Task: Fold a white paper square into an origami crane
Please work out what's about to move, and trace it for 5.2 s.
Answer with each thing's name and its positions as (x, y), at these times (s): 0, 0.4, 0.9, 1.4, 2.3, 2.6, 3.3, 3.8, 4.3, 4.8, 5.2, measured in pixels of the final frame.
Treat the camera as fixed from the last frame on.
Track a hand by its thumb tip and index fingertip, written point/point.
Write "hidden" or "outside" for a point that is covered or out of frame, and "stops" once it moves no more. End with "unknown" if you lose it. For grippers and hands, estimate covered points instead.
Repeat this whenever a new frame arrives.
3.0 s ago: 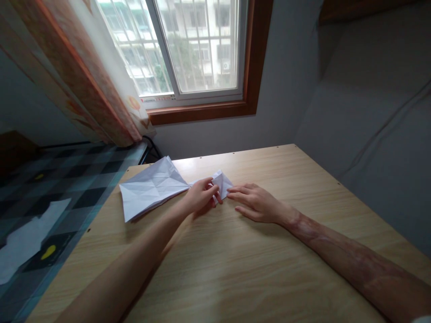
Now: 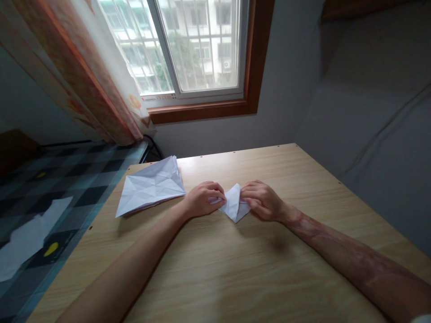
folded white origami paper: (233, 203) (227, 193) (227, 194) (226, 194) (225, 193) (224, 194) (226, 191) (228, 192) (231, 193) (229, 202) (233, 199)
left hand: (225, 201)/(226, 203) (221, 196)/(221, 200) (229, 193)/(213, 195) (222, 188)/(210, 192) (214, 186)/(212, 185) (210, 186)/(207, 185) (222, 192)/(218, 189) (226, 194)/(220, 194) (224, 192)/(219, 194) (226, 190)/(226, 194) (229, 204)/(235, 195)
right hand: (245, 202)/(240, 205) (239, 212)/(227, 203) (239, 215)/(229, 207) (240, 216)/(228, 208) (241, 208)/(236, 207) (242, 206)/(236, 206) (238, 202)/(243, 206) (242, 203)/(232, 197) (245, 191)/(241, 172) (240, 198)/(240, 198) (248, 191)/(241, 181)

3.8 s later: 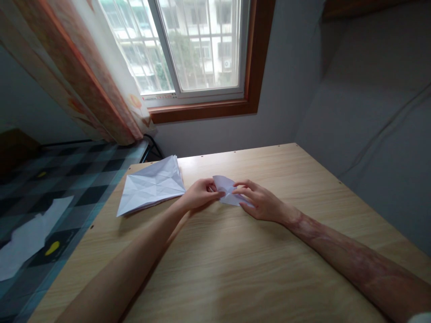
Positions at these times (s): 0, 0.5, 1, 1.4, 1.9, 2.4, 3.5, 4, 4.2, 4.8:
folded white origami paper: (229, 191) (231, 192) (230, 201) (233, 198) (232, 202) (236, 197) (238, 203) (241, 199) (242, 200) (245, 204)
left hand: (227, 194)/(221, 193) (224, 191)/(219, 194) (227, 190)/(227, 194) (229, 203)/(235, 195) (224, 196)/(233, 193) (227, 202)/(232, 191) (228, 204)/(234, 203) (240, 213)/(243, 205) (244, 214)/(244, 207) (242, 220)/(245, 211)
right hand: (242, 203)/(232, 197) (245, 190)/(242, 172) (241, 197)/(241, 197) (249, 190)/(242, 180) (246, 199)/(248, 202) (249, 202)/(244, 199) (251, 206)/(248, 209) (253, 205)/(245, 207) (254, 209)/(247, 210) (256, 215)/(249, 212)

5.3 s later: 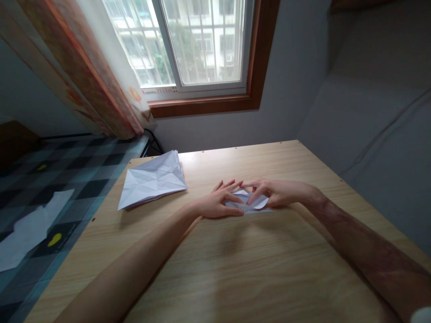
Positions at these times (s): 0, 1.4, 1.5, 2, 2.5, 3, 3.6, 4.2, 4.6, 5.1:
folded white origami paper: (248, 201) (239, 188) (239, 189) (241, 191) (235, 191) (234, 194) (234, 192) (236, 185) stops
left hand: (243, 215)/(248, 207) (234, 193)/(230, 196) (234, 193)/(228, 197) (232, 192)/(227, 196) (229, 190)/(230, 184) (230, 190)/(231, 187) (234, 201)/(237, 191) (227, 189)/(224, 190) (227, 190)/(226, 191) (225, 192)/(224, 194)
right hand: (260, 210)/(247, 209) (252, 186)/(251, 187) (252, 187)/(253, 189) (258, 192)/(258, 193) (249, 191)/(243, 194) (246, 196)/(235, 192) (246, 194)/(237, 191) (248, 185)/(240, 179) stops

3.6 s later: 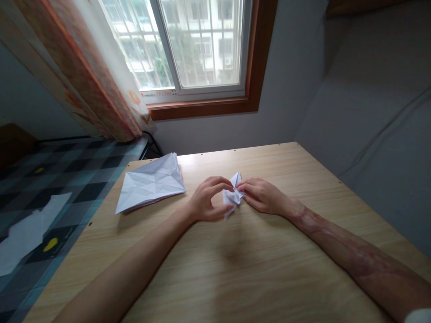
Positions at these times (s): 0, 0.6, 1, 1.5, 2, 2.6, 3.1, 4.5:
folded white origami paper: (233, 195) (235, 188) (234, 187) (234, 188) (234, 188) (233, 186) (232, 184) (240, 195)
left hand: (233, 204)/(235, 194) (226, 192)/(223, 192) (226, 193)/(225, 194) (224, 195)/(223, 197) (221, 194)/(219, 194) (224, 199)/(230, 196) (239, 211)/(236, 184) (229, 195)/(228, 193)
right hand: (245, 197)/(236, 194) (247, 187)/(239, 182) (247, 186)/(239, 180) (247, 186)/(237, 182) (246, 187)/(242, 189) (246, 190)/(236, 185) (241, 205)/(235, 180) (243, 189)/(238, 185)

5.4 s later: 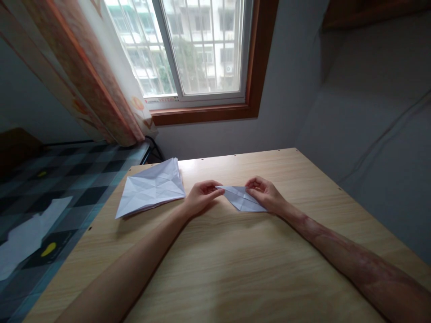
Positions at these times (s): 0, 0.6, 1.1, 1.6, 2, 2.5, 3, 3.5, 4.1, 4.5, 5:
folded white origami paper: (242, 198) (241, 202) (240, 201) (240, 200) (240, 198) (235, 202) (232, 201) (234, 201) stops
left hand: (225, 192)/(224, 190) (225, 189)/(221, 183) (228, 188)/(226, 185) (233, 192)/(229, 198) (236, 197)/(234, 201) (232, 193)/(232, 190) (233, 207)/(232, 203) (228, 208)/(228, 210) (227, 203)/(234, 202) (224, 203)/(231, 205) (233, 204)/(231, 202)
right hand: (246, 190)/(247, 189) (241, 197)/(243, 198) (237, 202)/(236, 202) (237, 198)/(235, 201) (238, 194)/(237, 198) (248, 189)/(252, 198) (243, 204)/(240, 204) (242, 203)/(244, 205) (241, 200)/(240, 201) (243, 200)/(241, 201) (248, 205)/(239, 206)

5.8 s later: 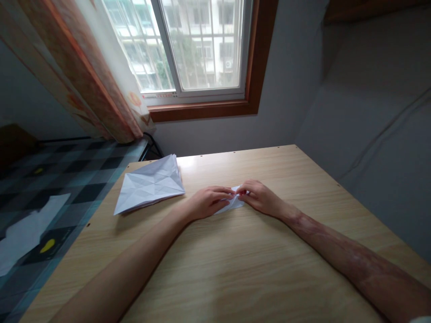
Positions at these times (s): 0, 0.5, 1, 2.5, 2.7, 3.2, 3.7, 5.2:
left hand: (229, 204)/(237, 201) (233, 206)/(234, 202) (229, 208)/(237, 208) (229, 200)/(229, 192) (229, 200)/(230, 192) (229, 200)/(228, 193) (230, 198)/(228, 193) (230, 204)/(231, 205)
right hand: (240, 196)/(237, 197) (240, 197)/(237, 198) (242, 197)/(239, 199) (238, 198)/(240, 198) (240, 197)/(239, 194) (240, 194)/(240, 194) (240, 195)/(243, 194) (238, 204)/(241, 207)

